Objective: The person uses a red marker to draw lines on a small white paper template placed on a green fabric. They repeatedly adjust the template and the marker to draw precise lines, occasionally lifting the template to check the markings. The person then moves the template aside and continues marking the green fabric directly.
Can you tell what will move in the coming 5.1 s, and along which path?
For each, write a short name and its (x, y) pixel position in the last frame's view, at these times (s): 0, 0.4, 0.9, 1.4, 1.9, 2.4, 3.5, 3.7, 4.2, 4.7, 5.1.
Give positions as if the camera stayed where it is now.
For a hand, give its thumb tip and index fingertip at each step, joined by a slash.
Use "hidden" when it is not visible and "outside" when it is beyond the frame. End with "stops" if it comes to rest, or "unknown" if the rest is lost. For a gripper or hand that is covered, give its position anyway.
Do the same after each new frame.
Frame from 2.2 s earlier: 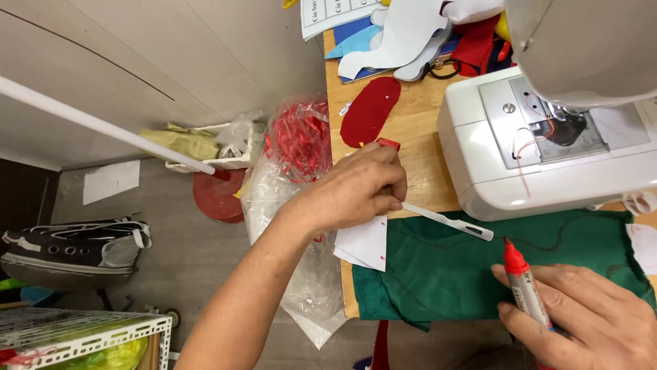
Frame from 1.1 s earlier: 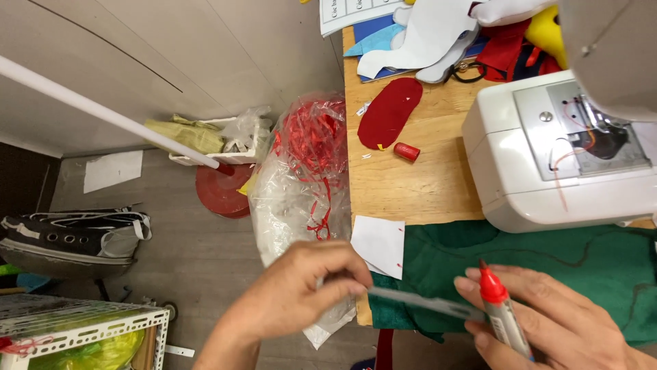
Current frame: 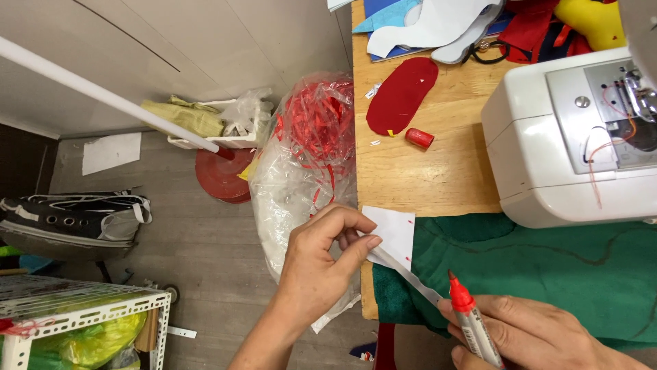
red marker: (475, 332) (476, 328) (511, 340) (476, 337) (471, 329) (467, 326) (475, 304) (503, 304) (462, 258) (443, 252) (441, 254)
left hand: (377, 238)/(371, 233) (373, 243)/(373, 240) (412, 292)/(421, 283) (409, 287)/(413, 277) (409, 289)/(411, 269) (405, 292)/(412, 269) (438, 317)/(410, 275) (439, 321)/(407, 275) (436, 321)/(404, 275) (437, 318)/(403, 272) (435, 316)/(404, 269)
right hand: (450, 348)/(442, 312) (452, 343)/(465, 346) (479, 348)/(463, 309) (452, 352)/(457, 333) (447, 340)/(452, 325) (444, 334)/(458, 345) (474, 362)/(453, 322) (472, 315)/(459, 290) (423, 265)/(422, 246) (407, 260)/(405, 241) (406, 261)/(403, 243)

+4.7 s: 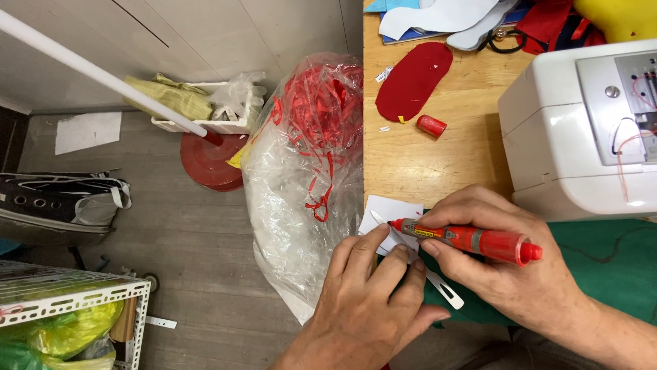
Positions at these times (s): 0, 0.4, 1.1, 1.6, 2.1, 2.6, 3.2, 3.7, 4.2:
red marker: (465, 238) (463, 240) (493, 267) (482, 251) (470, 248) (528, 282) (535, 284) (486, 299) (481, 301)
left hand: (453, 306)/(420, 258) (450, 304)/(422, 255) (449, 309)/(420, 260) (449, 308)/(419, 261) (448, 307)/(420, 259) (437, 284)/(423, 265) (383, 263)/(393, 253) (380, 222)/(381, 216) (382, 223)/(379, 211)
right hand: (425, 246)/(423, 226) (425, 247)/(422, 228) (449, 268)/(444, 255) (441, 255)/(442, 243) (430, 254)/(431, 240) (490, 288)/(480, 253) (499, 305)/(487, 263) outside/(456, 311) (490, 368)/(454, 310)

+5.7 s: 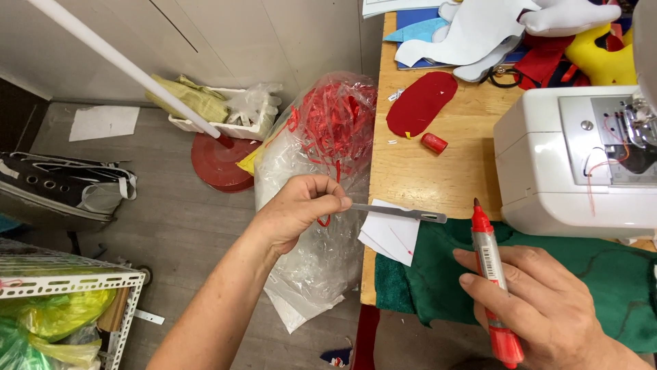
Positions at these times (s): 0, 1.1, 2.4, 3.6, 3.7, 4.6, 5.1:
red marker: (493, 280) (497, 288) (462, 288) (456, 319) (437, 307) (447, 287) (444, 284)
thin flat metal tool: (397, 212) (384, 234) (386, 227) (399, 248) (394, 240) stops
left hand: (349, 203)/(342, 202) (342, 199)/(333, 193) (357, 187)/(360, 174) (379, 211)/(379, 212) (375, 203)/(374, 210) (371, 211)/(358, 230) (368, 211)/(356, 232)
right hand: (482, 297)/(465, 283) (479, 314)/(470, 288) (457, 339)/(437, 300) (425, 336)/(426, 298) (412, 319)/(417, 301) (441, 326)/(427, 302) (438, 320)/(423, 298)

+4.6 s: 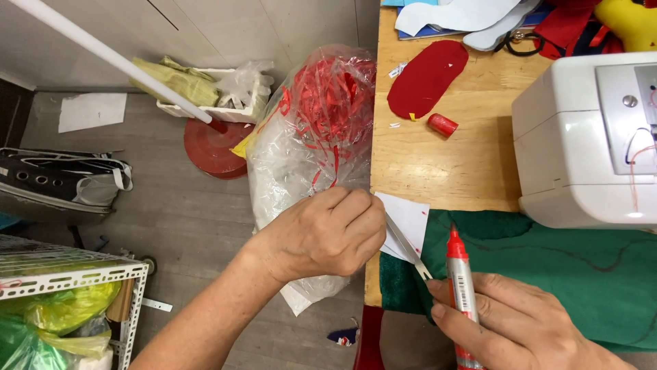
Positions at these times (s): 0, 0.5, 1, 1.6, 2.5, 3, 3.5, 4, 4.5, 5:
red marker: (463, 298) (459, 295) (454, 299) (454, 296) (462, 290) (505, 251) (479, 247) (471, 252) (457, 261) (447, 259)
left hand: (374, 213)/(360, 234) (370, 213)/(357, 235) (371, 213)/(362, 232) (370, 209)/(362, 230) (419, 298)/(405, 248) (422, 305)/(404, 249) (430, 286)/(401, 245) (434, 281)/(399, 243) stops
right hand: (457, 344)/(439, 314) (454, 337)/(435, 310) (446, 338)/(429, 311) (445, 339)/(429, 309) (461, 350)/(435, 298) (479, 266)/(471, 230) (463, 265)/(449, 229) (449, 265)/(436, 235) (438, 278)/(426, 242) (427, 275)/(414, 240)

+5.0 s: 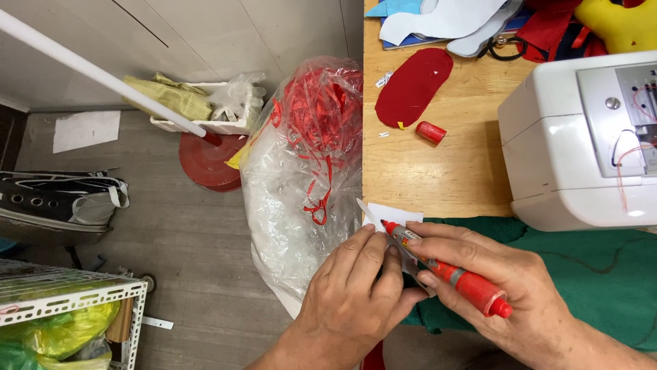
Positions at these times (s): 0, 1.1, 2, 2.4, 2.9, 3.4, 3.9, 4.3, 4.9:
red marker: (441, 267) (449, 278) (496, 286) (493, 291) (495, 293) (479, 275) (474, 265) (471, 264) (476, 265)
thin flat metal tool: (394, 247) (395, 246) (399, 246) (399, 247) (397, 253) (398, 223) stops
left hand: (432, 286)/(395, 256) (431, 282)/(395, 256) (352, 210)/(339, 197) (367, 205)/(355, 216) (366, 204)/(355, 210) (344, 208)/(343, 214) (345, 211)/(345, 218) (347, 214)/(345, 223) (348, 217)/(346, 223)
right hand: (423, 284)/(408, 250) (434, 295)/(416, 262) (479, 332)/(476, 294) (470, 333)/(463, 307) (475, 326)/(467, 302) (464, 299)/(451, 277) (457, 287)/(448, 260) stops

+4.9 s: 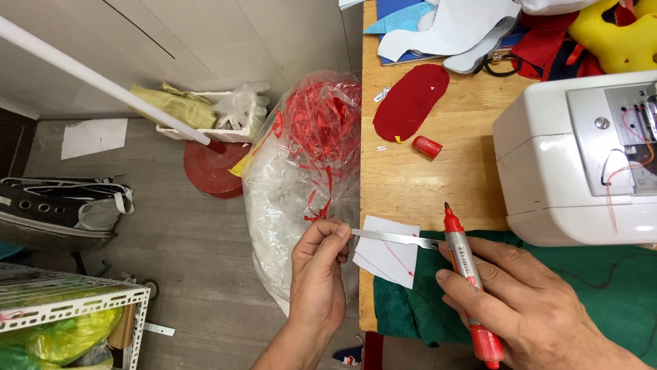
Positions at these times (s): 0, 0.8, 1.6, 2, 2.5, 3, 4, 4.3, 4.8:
red marker: (469, 282) (478, 291) (480, 294) (479, 293) (477, 292) (477, 292) (487, 286) (465, 259) (453, 238)
thin flat metal tool: (395, 237) (402, 237) (405, 235) (407, 238) (407, 238) (407, 237) (399, 235) (390, 231) (384, 230)
left hand: (345, 231)/(343, 237) (354, 218)/(351, 227) (354, 212)/(350, 225) (356, 214)/(351, 226) (359, 212)/(353, 226) (352, 211)/(350, 219) (479, 347)/(425, 246) (481, 347)/(427, 255) (474, 344)/(422, 251)
right hand: (450, 305)/(441, 277) (460, 311)/(450, 287) (458, 313)/(452, 290) (460, 313)/(454, 289) (457, 310)/(450, 288) (463, 311)/(450, 288) (465, 306)/(447, 268) (433, 268)/(418, 241) (426, 251)/(415, 226)

